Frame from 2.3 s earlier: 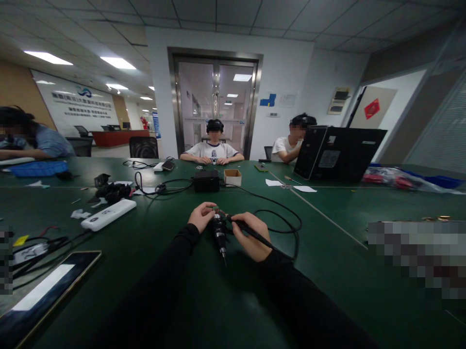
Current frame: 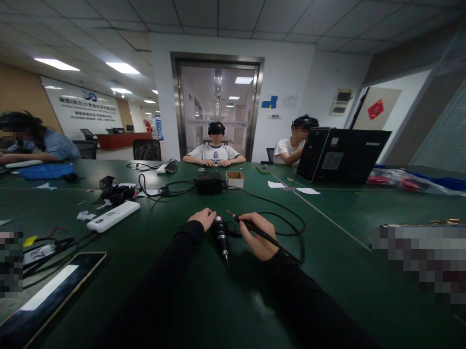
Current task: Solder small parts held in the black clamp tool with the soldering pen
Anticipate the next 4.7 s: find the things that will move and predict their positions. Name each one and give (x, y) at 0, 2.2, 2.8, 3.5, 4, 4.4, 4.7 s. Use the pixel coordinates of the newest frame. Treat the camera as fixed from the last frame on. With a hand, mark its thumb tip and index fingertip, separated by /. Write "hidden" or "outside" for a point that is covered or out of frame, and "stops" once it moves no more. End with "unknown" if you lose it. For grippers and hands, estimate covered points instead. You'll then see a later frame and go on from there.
black clamp tool with metal tip: (221, 237) (164, 212) (218, 231) (222, 233) stops
left hand: (217, 214)/(214, 217) (164, 218)/(153, 203) (225, 239)/(212, 212) (233, 236)/(214, 212) (216, 209)/(217, 218) (216, 214)/(218, 212) (216, 215)/(218, 210)

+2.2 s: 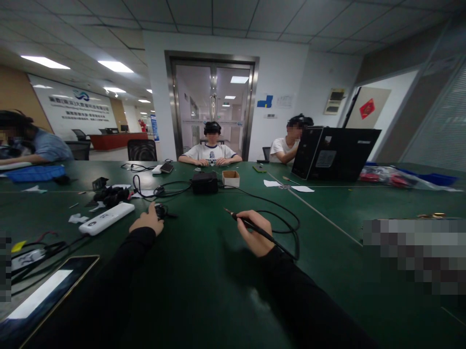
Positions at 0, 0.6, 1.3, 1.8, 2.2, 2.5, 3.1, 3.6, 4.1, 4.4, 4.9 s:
black clamp tool with metal tip: (159, 212) (214, 230) (218, 232) stops
left hand: (159, 219)/(148, 204) (221, 238)/(208, 211) (229, 235)/(210, 212) (212, 209)/(213, 217) (212, 214)/(214, 211) stops

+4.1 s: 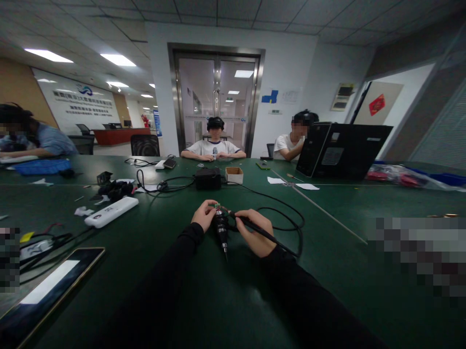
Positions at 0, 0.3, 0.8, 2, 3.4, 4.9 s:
black clamp tool with metal tip: (222, 230) (221, 230) (222, 230) (222, 229) (200, 215) (167, 211)
left hand: (217, 210)/(217, 205) (217, 210)/(217, 205) (216, 210)/(217, 205) (217, 210)/(217, 205) (195, 224)/(193, 202) (168, 219)/(159, 202)

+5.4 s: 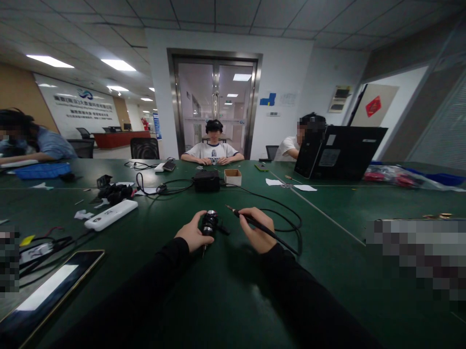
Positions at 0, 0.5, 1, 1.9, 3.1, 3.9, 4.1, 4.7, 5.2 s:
black soldering pen: (252, 221) (252, 221) (252, 222) (251, 221) (245, 228) stops
black clamp tool with metal tip: (208, 228) (219, 234) stops
left hand: (212, 240)/(205, 214) (227, 247)/(217, 223) (215, 210)/(216, 213) (220, 215)/(218, 210) stops
right hand: (243, 216)/(239, 215) (243, 216)/(239, 216) (242, 216)/(238, 216) (242, 216)/(238, 216) (235, 222)/(230, 222) stops

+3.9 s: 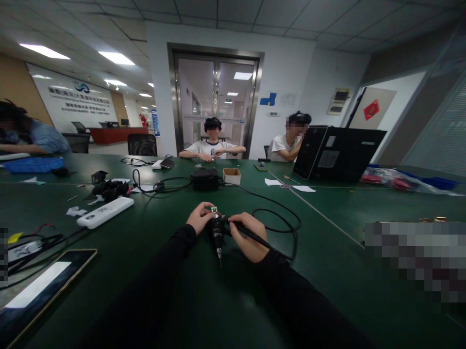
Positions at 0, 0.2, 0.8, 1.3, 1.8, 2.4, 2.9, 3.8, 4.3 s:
black soldering pen: (245, 230) (247, 228) (246, 228) (247, 228) (251, 224) (255, 223) stops
black clamp tool with metal tip: (217, 235) (218, 234) (219, 235) (217, 234) (217, 235) (215, 229) (174, 213) (123, 213) (171, 217)
left hand: (215, 215)/(214, 208) (215, 215)/(214, 208) (215, 215)/(214, 208) (216, 215)/(214, 208) (210, 200)/(199, 180) (223, 243)/(225, 220) (166, 222)/(168, 205) (123, 220)/(114, 224) (173, 226)/(164, 228)
right hand: (234, 224)/(229, 224) (236, 222)/(231, 222) (234, 223)/(230, 224) (237, 222)/(232, 223) (242, 219)/(238, 220) (247, 215)/(243, 216) stops

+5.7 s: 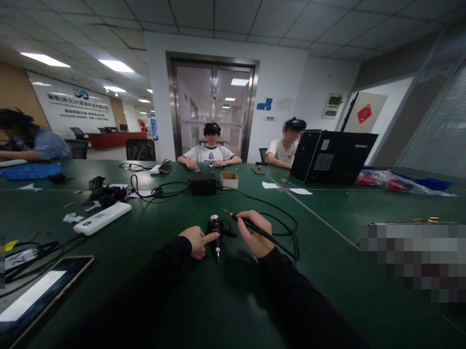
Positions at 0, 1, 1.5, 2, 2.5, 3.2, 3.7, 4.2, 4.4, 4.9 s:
black soldering pen: (250, 224) (248, 227) (243, 229) stops
left hand: (217, 231)/(208, 243) (213, 213)/(213, 212) (213, 214)/(214, 208) stops
right hand: (241, 219)/(237, 220) (238, 221)/(234, 223) (233, 224)/(228, 222) (232, 224)/(227, 222) (233, 224)/(228, 222) (233, 224)/(228, 223) stops

